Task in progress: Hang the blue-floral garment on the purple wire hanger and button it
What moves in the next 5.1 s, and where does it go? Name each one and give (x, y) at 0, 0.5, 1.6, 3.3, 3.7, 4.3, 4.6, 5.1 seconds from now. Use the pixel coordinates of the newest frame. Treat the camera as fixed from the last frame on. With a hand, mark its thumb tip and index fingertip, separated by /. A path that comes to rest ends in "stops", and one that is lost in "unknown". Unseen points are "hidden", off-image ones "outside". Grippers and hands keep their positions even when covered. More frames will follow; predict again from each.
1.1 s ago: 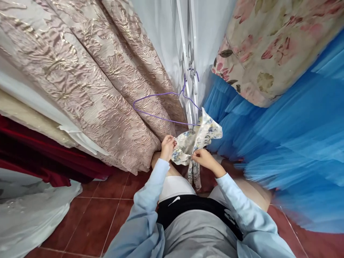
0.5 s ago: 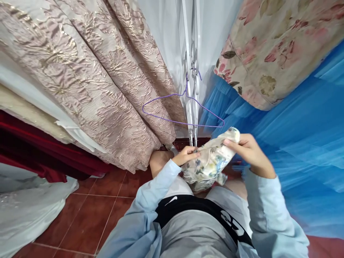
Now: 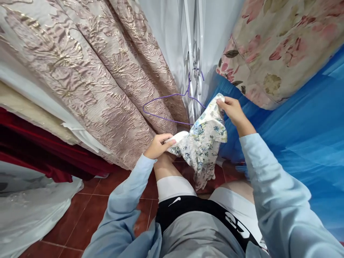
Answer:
blue-floral garment: (202, 143) (190, 137) (191, 137) hidden (195, 139) (199, 139) (203, 138) (210, 136)
purple wire hanger: (183, 108) (181, 108) (174, 100) hidden (200, 109) stops
left hand: (177, 142)/(175, 143) (151, 130)/(152, 130) (158, 111)/(160, 113) unknown
right hand: (216, 101)/(217, 107) (209, 103)/(212, 109) (211, 96)/(216, 104) (206, 165)/(205, 165) (195, 150)/(195, 153) (199, 154)/(200, 158) (198, 166)/(199, 171) (201, 166)/(204, 172)

